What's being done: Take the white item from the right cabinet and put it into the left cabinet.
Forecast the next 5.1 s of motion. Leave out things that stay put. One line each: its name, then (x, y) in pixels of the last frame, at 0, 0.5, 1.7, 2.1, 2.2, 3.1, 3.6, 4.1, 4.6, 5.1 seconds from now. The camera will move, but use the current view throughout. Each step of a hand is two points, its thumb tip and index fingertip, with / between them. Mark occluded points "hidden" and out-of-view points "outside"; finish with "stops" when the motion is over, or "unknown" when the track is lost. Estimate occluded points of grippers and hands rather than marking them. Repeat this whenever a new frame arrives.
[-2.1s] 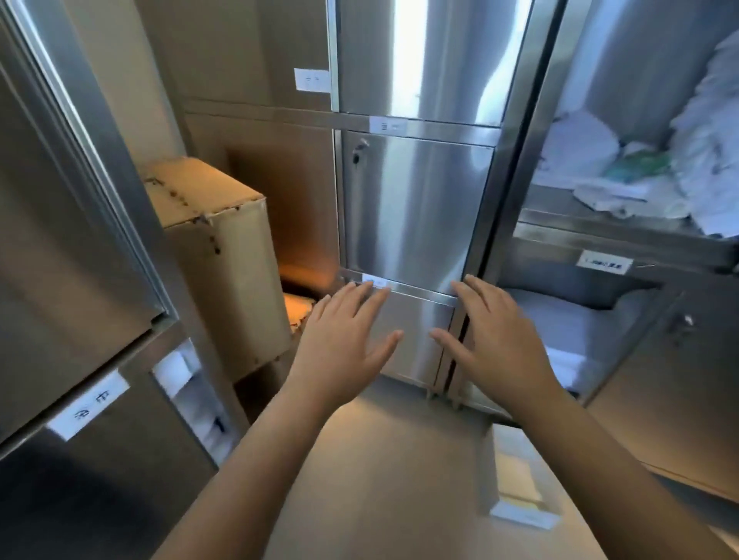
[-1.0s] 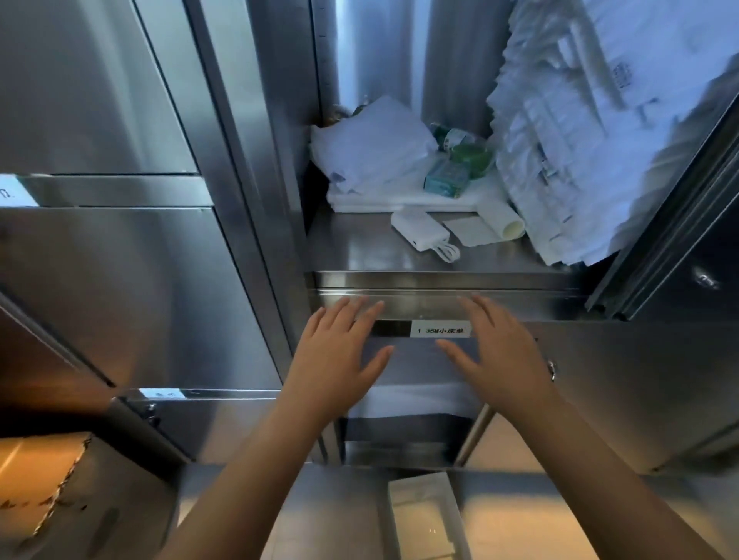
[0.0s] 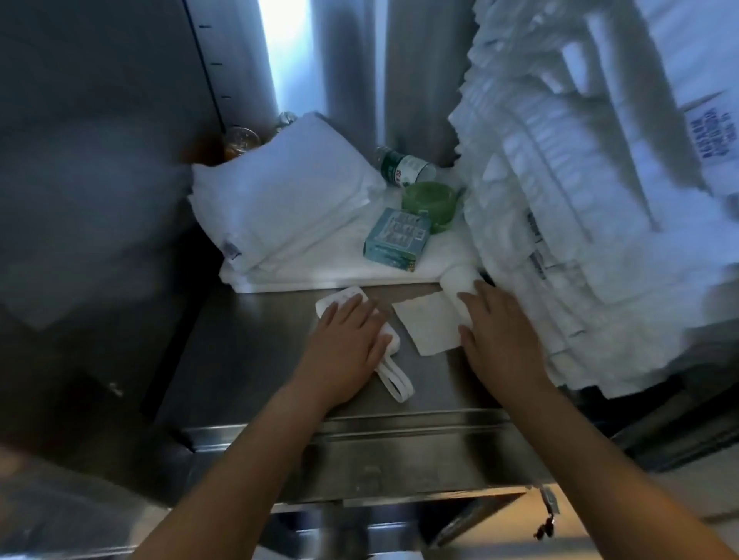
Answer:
white power bank with cable loop: (352, 314) (343, 325) (347, 514) outside hidden hidden hidden hidden hidden hidden
white paper roll: (464, 291) (438, 308) (407, 394) outside hidden hidden hidden hidden hidden hidden
left hand: (385, 332)/(388, 304) (371, 336)/(371, 311) (339, 556)/(355, 435) outside unknown
right hand: (467, 329)/(468, 298) (457, 351)/(442, 313) (417, 428)/(408, 378) outside unknown

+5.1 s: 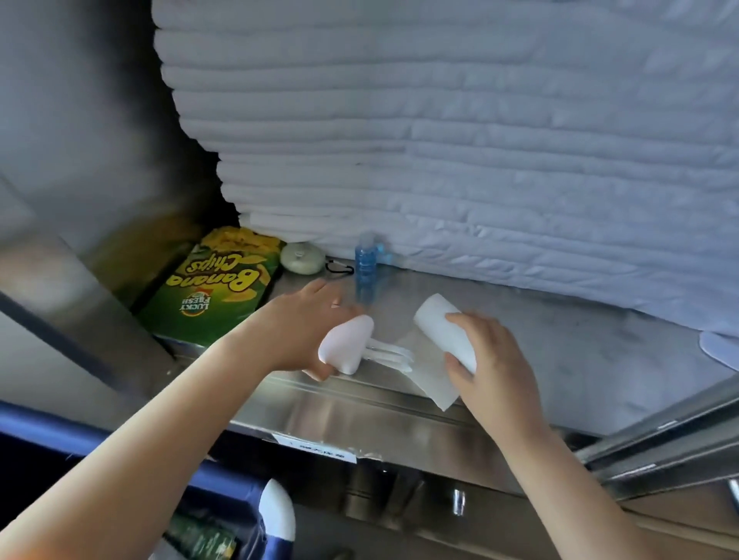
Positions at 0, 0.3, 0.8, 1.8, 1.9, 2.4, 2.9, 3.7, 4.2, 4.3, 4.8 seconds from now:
white power bank with cable loop: (344, 343) (338, 344) (295, 325) stops
white paper roll: (446, 329) (448, 328) (464, 313) (454, 308) (454, 308) (453, 305) (463, 309) (473, 316) (474, 316) (476, 318) (471, 307)
left hand: (333, 369)/(362, 314) (319, 366)/(355, 317) (385, 321)/(412, 270) (439, 319)/(472, 289) (437, 317)/(472, 290) (431, 293)/(464, 258) (455, 304)/(463, 280) (473, 307)/(491, 282) (457, 306)/(477, 293) (464, 309)/(485, 293) (443, 312)/(484, 292)
right hand: (452, 359)/(451, 319) (451, 357)/(452, 317) (469, 343)/(480, 298) (522, 327)/(518, 301) (526, 327)/(527, 295) (501, 339)/(517, 355) (490, 335)/(509, 355) (490, 325)/(498, 331) (494, 322)/(500, 325) (496, 321)/(504, 323) (455, 324)/(495, 297)

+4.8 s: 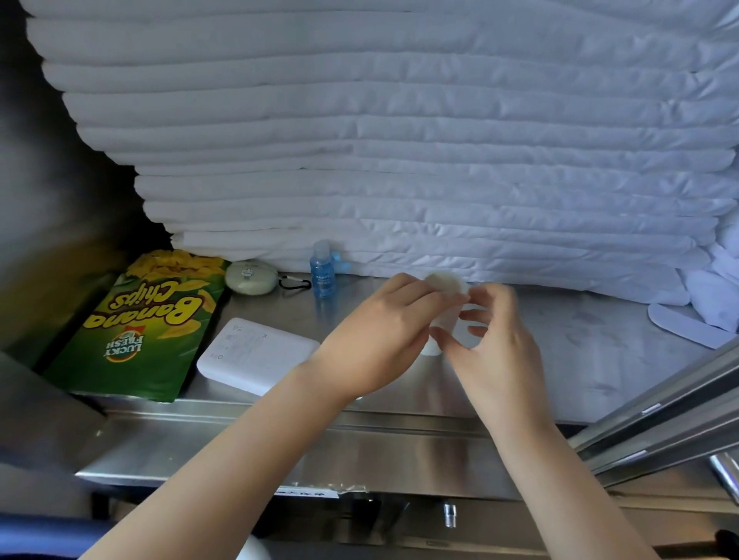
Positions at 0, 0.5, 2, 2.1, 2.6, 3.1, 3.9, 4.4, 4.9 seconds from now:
white power bank with cable loop: (256, 358) (256, 358) (319, 360) (323, 360) (357, 356) (371, 338) (384, 340) (407, 294) (411, 290)
white paper roll: (442, 312) (366, 271) (352, 270) stops
left hand: (413, 320)/(453, 294) (327, 328)/(349, 313) (289, 397)/(288, 338) (306, 395)/(305, 343) (337, 365)/(340, 333) (361, 380)/(343, 299) (380, 374)/(395, 350) (393, 323)/(416, 285) (411, 335)/(411, 287)
right hand: (427, 331)/(465, 298) (369, 279)/(389, 244) (418, 353)/(396, 339) (392, 370)/(372, 335) (387, 366)/(387, 337) (386, 377)/(401, 301) (418, 379)/(409, 336) (437, 318)/(421, 289) (428, 327)/(431, 285)

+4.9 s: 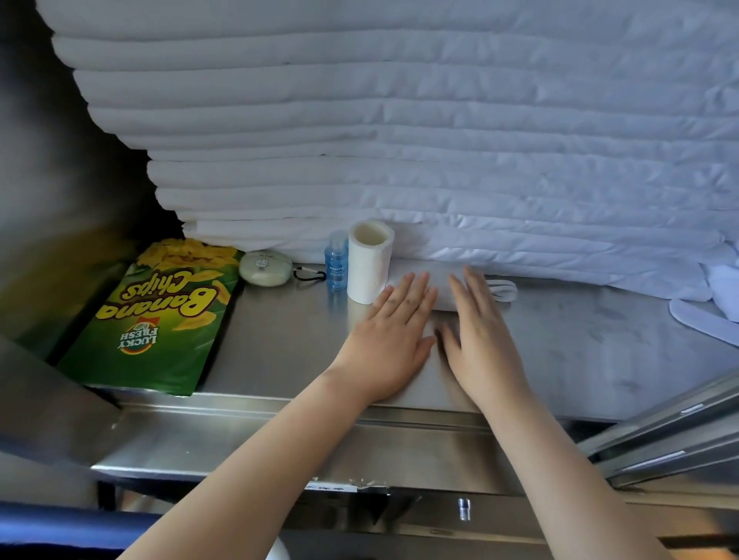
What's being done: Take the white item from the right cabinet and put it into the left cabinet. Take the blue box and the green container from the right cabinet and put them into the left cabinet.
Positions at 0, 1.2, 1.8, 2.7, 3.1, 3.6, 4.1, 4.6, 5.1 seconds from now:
right hand: (447, 321)/(451, 278) outside unknown

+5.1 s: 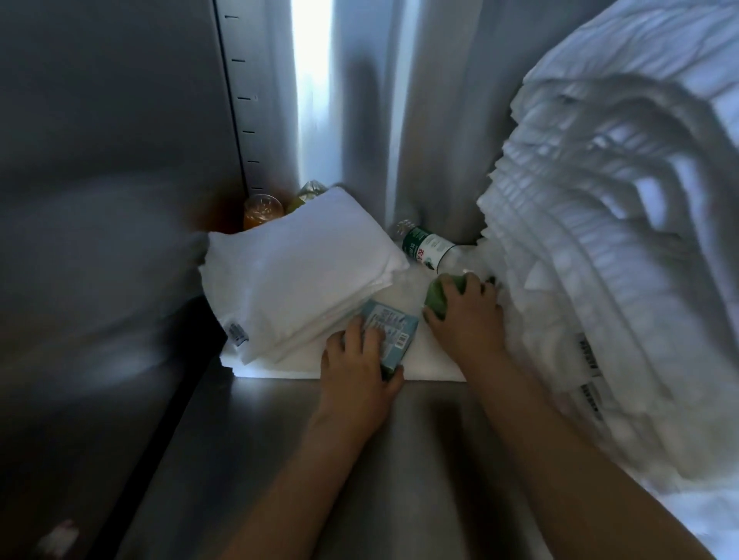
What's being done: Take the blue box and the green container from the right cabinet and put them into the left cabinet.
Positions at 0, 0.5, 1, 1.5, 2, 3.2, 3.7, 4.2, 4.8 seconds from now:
small blue box: (387, 336) (366, 371) outside hidden hidden hidden hidden hidden hidden
round green container in plastic wrap: (453, 297) (453, 342) (463, 471) outside hidden hidden hidden hidden hidden
left hand: (399, 370)/(374, 333) (381, 407)/(358, 341) outside/(340, 549) unknown
right hand: (427, 306)/(446, 274) (421, 361)/(452, 310) (439, 539)/(463, 447) outside unknown

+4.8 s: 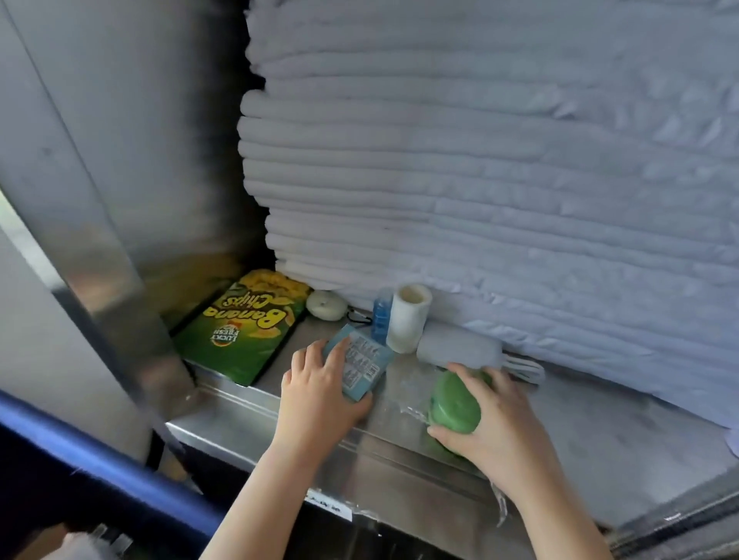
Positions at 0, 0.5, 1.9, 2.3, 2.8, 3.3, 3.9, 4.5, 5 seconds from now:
small blue box: (359, 361) (354, 365) (337, 353) (335, 363) (333, 377) (317, 338) (311, 339) stops
round green container in plastic wrap: (461, 402) (450, 412) (458, 409) (458, 409) (458, 409) (458, 409) (449, 414) (424, 400) (412, 409)
left hand: (372, 386)/(344, 331) (369, 396)/(324, 328) (351, 392)/(317, 310) (327, 388)/(330, 320) (314, 407)/(339, 364) (304, 360)/(318, 318) (377, 419)/(389, 382) (408, 432)/(409, 397) (426, 426)/(417, 384)
right hand: (426, 428)/(444, 358) (405, 400)/(416, 344) (345, 380)/(342, 342) (354, 399)/(353, 357) (361, 416)/(351, 387) (338, 362)/(328, 341) (423, 409)/(435, 354) (410, 416)/(433, 362) (407, 451)/(431, 381)

